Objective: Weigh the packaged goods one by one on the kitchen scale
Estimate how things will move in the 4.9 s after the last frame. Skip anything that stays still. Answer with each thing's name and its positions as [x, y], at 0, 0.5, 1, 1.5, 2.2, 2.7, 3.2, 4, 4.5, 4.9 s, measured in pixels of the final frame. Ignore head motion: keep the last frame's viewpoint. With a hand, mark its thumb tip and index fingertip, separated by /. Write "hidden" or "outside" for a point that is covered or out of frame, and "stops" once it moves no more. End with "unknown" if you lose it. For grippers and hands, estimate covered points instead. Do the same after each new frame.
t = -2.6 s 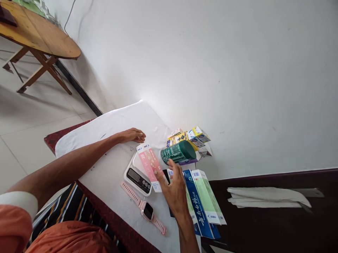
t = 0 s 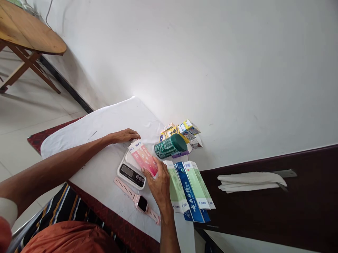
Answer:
pink and white carton: [144, 159] [145, 159] [147, 147] [138, 109] [136, 114] stops
light green and white carton: [175, 186] [175, 186] [175, 186] [175, 186] [175, 186] [172, 180] [147, 162] [144, 161] [146, 120] [139, 106]
right hand: [145, 167]/[152, 156] [154, 174]/[164, 163] [148, 153]/[154, 145] [139, 115]/[143, 111] [152, 133]/[153, 127] [171, 183]/[179, 177] [147, 168]/[155, 157] [147, 171]/[154, 160] [149, 126]/[155, 121] [142, 111]/[146, 107]

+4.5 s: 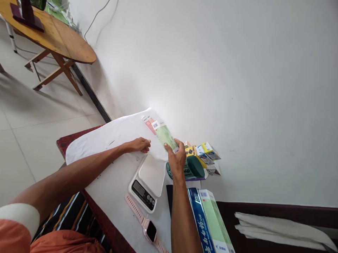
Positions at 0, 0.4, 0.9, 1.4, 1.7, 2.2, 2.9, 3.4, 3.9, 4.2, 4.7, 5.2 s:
light green and white carton: [165, 136] [157, 119] stops
black and white carton: [170, 199] [170, 199] [170, 199] [173, 203] [176, 206] [175, 195] [157, 181] [166, 144] [159, 117] [160, 118] stops
left hand: [153, 141]/[150, 150] [152, 150]/[151, 153] [153, 149]/[151, 153] [156, 152]/[150, 156] [156, 154]/[150, 157] [156, 154]/[151, 157] [155, 153]/[149, 156] [154, 150]/[149, 155] [154, 149]/[149, 154] [154, 149]/[149, 154] [155, 150]/[148, 154] [156, 153]/[149, 157]
right hand: [166, 142]/[173, 138] [159, 125]/[163, 121] [159, 127]/[164, 123] [173, 174]/[180, 166] [175, 212]/[183, 206] [175, 207]/[181, 197] [161, 195]/[169, 182] [168, 153]/[174, 148] [162, 123]/[164, 121] [163, 124]/[164, 123] [160, 135]/[167, 128] [218, 214]/[231, 216]

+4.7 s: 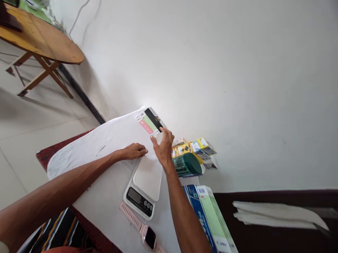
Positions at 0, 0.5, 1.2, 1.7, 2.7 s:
light green and white carton: [216, 219] [213, 217] [188, 211] [155, 184] [163, 157]
left hand: [149, 152]/[143, 157] [150, 156]/[144, 160] [150, 157]/[145, 160] [153, 147]/[148, 152] [157, 164]/[160, 149]
right hand: [153, 136]/[160, 128] [217, 214]/[230, 214] [193, 231]/[199, 216] [171, 196]/[171, 181] [192, 190]/[175, 186]

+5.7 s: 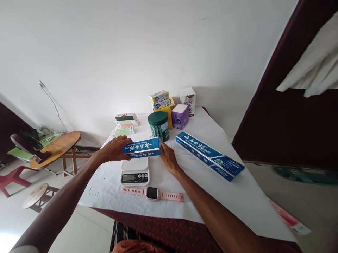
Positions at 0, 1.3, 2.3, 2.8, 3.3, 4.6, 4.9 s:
blue toothpaste box: [142, 148] [125, 127] [122, 128] stops
blue toothpaste box: [208, 155] [208, 155] [208, 155] [216, 161] [136, 158] [120, 122] [122, 122]
left hand: [130, 157]/[132, 147] [118, 132]/[120, 125] [187, 154]/[195, 145] [199, 149]/[209, 149] [129, 163]/[132, 153] [119, 127]/[120, 120] [121, 126]/[122, 119]

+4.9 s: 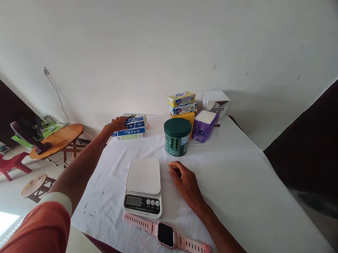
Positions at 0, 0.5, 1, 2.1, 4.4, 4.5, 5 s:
green lidded jar: [177, 136] [177, 136] [177, 137] [136, 166] [111, 142] stops
left hand: [127, 128]/[129, 120] [162, 136]/[159, 114] [185, 136]/[167, 114] [140, 178]/[118, 139] unknown
right hand: [170, 168]/[168, 167] [171, 169]/[168, 167] [172, 170]/[168, 169] [169, 170]/[167, 169] [184, 165]/[180, 166] stops

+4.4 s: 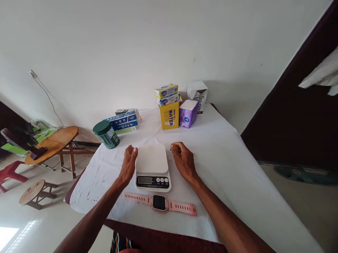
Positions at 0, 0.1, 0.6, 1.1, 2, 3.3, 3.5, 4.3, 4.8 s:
yellow soap box: [166, 91] [166, 91] [166, 91] [159, 88] [150, 157] [102, 124] stops
right hand: [172, 145]/[170, 148] [173, 145]/[170, 148] [173, 144]/[171, 149] [173, 146]/[170, 150] [170, 149]/[168, 149] [167, 150]/[167, 150] [167, 150]/[167, 149] [169, 148]/[168, 150] [171, 148]/[168, 150]

